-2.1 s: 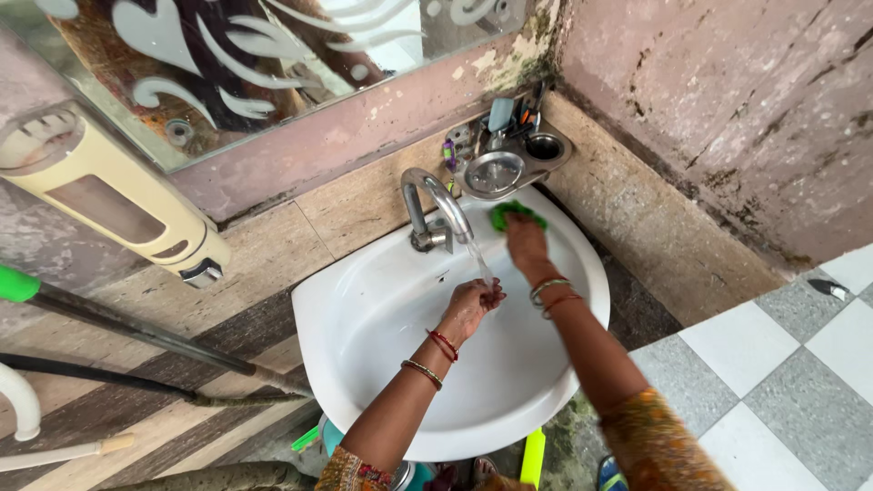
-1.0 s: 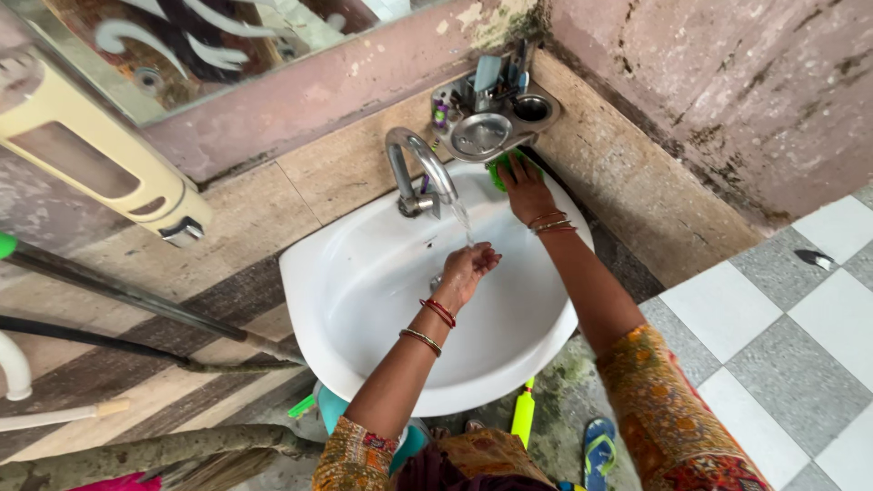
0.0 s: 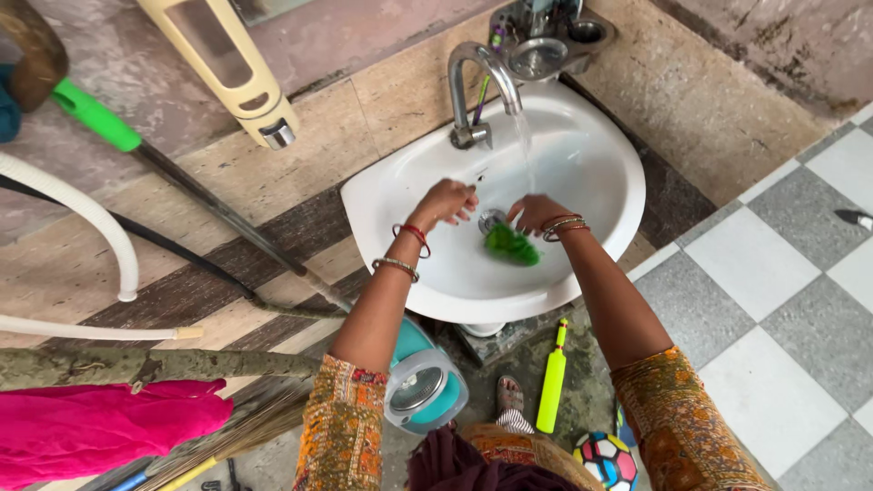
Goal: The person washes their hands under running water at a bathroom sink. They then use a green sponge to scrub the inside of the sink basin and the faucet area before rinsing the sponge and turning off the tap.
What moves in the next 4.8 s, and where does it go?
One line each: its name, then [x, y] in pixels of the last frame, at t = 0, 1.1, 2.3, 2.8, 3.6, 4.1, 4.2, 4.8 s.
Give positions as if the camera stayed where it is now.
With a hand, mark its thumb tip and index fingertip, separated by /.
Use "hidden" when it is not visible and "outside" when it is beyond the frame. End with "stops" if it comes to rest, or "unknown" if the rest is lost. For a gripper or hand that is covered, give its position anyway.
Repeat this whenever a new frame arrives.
left hand: [473, 186]/[474, 204] [501, 116]/[517, 106] [472, 157]/[480, 154] [494, 149]/[503, 145] [515, 129]/[527, 119] [479, 170]/[489, 157] [469, 179]/[476, 166] [515, 161]/[529, 152]
right hand: [520, 225]/[512, 224] [546, 91]/[531, 87] [468, 76]/[471, 63] [513, 142]/[505, 143] [536, 142]/[535, 138] [459, 113]/[459, 96] [460, 160]/[458, 151] [554, 165]/[543, 164]

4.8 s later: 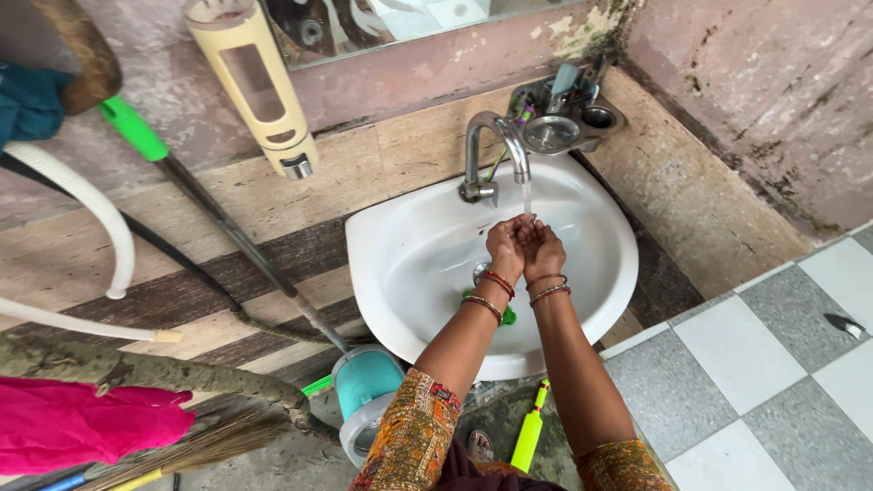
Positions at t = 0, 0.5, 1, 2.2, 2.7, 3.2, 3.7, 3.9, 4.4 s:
green scrub sponge: [506, 315] [506, 315] [506, 315] [526, 210] [446, 212] [417, 199] [354, 206] [327, 241] [426, 334]
left hand: [512, 217]/[526, 210] [503, 199]/[510, 194] [500, 209]/[511, 197] [433, 224]/[442, 217] [406, 216]/[419, 201] [356, 243]/[364, 223] [317, 241]/[328, 221] [315, 240]/[327, 219] [388, 249]/[405, 236]
right hand: [549, 225]/[539, 223] [542, 200]/[530, 193] [553, 203]/[537, 198] [525, 224]/[525, 210] [468, 225]/[456, 208] [441, 215]/[427, 200] [391, 211]/[380, 194] [356, 267]/[339, 255] [437, 352]/[432, 338]

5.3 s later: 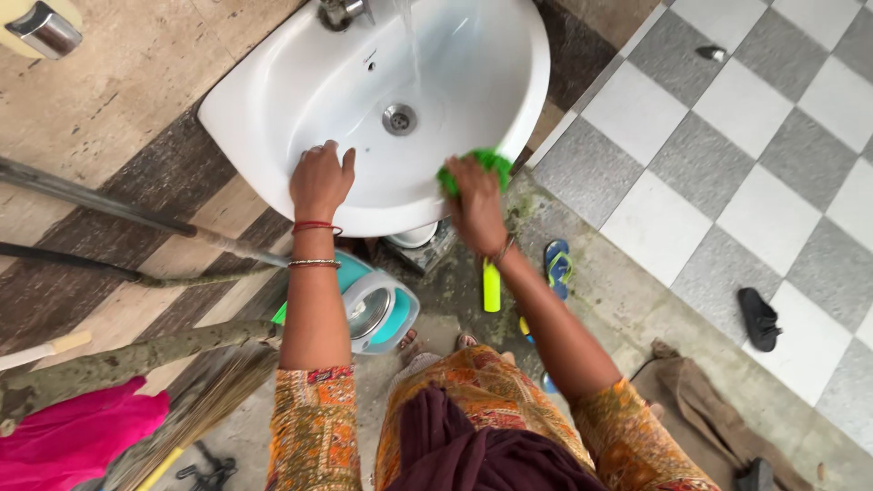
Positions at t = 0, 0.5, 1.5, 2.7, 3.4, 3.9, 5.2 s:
green scrub sponge: [475, 170] [521, 2] [478, 62] [498, 1] [433, 46] [448, 135] outside
left hand: [352, 151]/[336, 152] [336, 147]/[329, 144] [326, 149]/[327, 148] [348, 137]/[341, 116] [381, 113]/[351, 76] [372, 103]/[348, 77] [371, 111]/[348, 77]
right hand: [461, 187]/[457, 159] [519, 32]/[494, 10] [459, 74]/[459, 63] [464, 35]/[462, 25] [422, 79]/[415, 68] [444, 129]/[435, 117] [425, 8]/outside

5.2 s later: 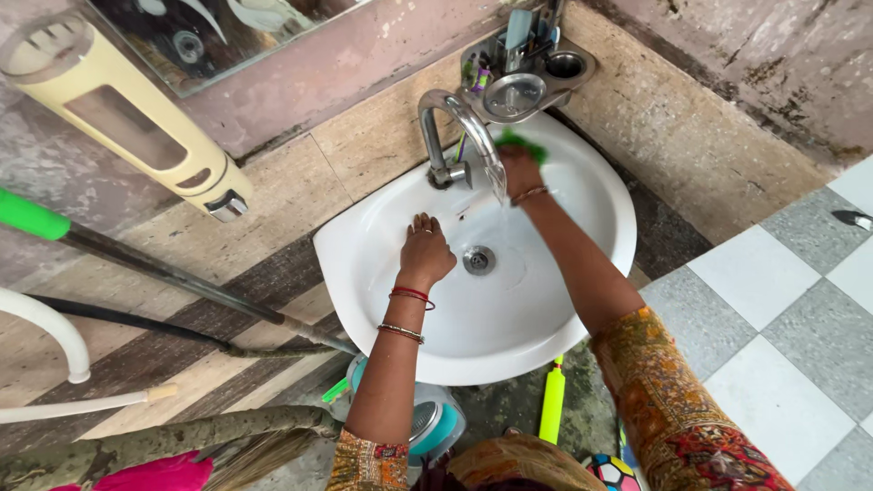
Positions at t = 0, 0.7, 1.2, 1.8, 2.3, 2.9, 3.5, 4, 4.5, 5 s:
green scrub sponge: [520, 146] [516, 140] [564, 212] [529, 248] [516, 246] [434, 263] [471, 210] [399, 229] [412, 198] [492, 316]
left hand: [446, 250]/[432, 220] [446, 255]/[431, 218] [442, 256]/[429, 218] [435, 256]/[430, 218] [438, 260]/[429, 222] [432, 260]/[421, 224] [414, 266]/[417, 224] [382, 286]/[376, 253] [362, 277]/[351, 249] [358, 271]/[351, 247]
right hand: [509, 169]/[504, 158] [504, 157]/[494, 134] [538, 244]/[535, 211] [499, 252]/[502, 247] [492, 270]/[491, 261] [436, 253]/[444, 241] [456, 207]/[467, 197] [407, 219]/[397, 201] [390, 221]/[392, 190] [501, 315]/[484, 308]

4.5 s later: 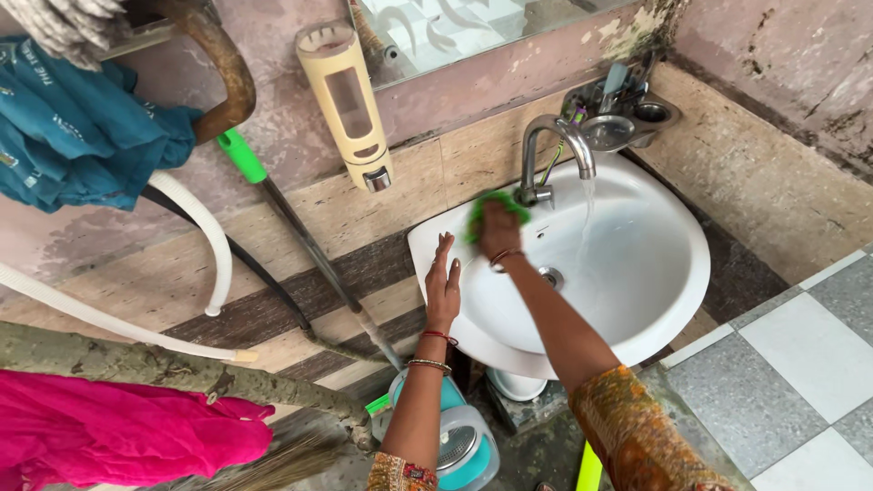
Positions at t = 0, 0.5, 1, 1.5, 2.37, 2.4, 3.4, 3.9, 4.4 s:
green scrub sponge: [496, 211] [554, 332] [587, 256] [511, 246] [428, 257] [428, 263] [679, 289] [681, 288] [567, 219]
curved chrome faucet spout: [550, 123] [550, 123] [572, 129] [512, 138] [506, 133] [506, 133] [515, 128] [549, 121] [545, 127]
left hand: [456, 260]/[450, 235] [452, 257]/[447, 237] [618, 140]/[591, 136] [506, 156]/[500, 166] [415, 280]/[407, 261] [418, 286]/[409, 267] [509, 157]/[481, 139] [588, 142]/[585, 141] [589, 146]/[583, 143]
right hand: [474, 228]/[480, 202] [563, 331]/[546, 323] [586, 226]/[584, 212] [523, 232]/[506, 223] [429, 282]/[405, 261] [433, 288]/[407, 270] [679, 310]/[658, 292] [673, 306]/[667, 280] [573, 216]/[581, 201]

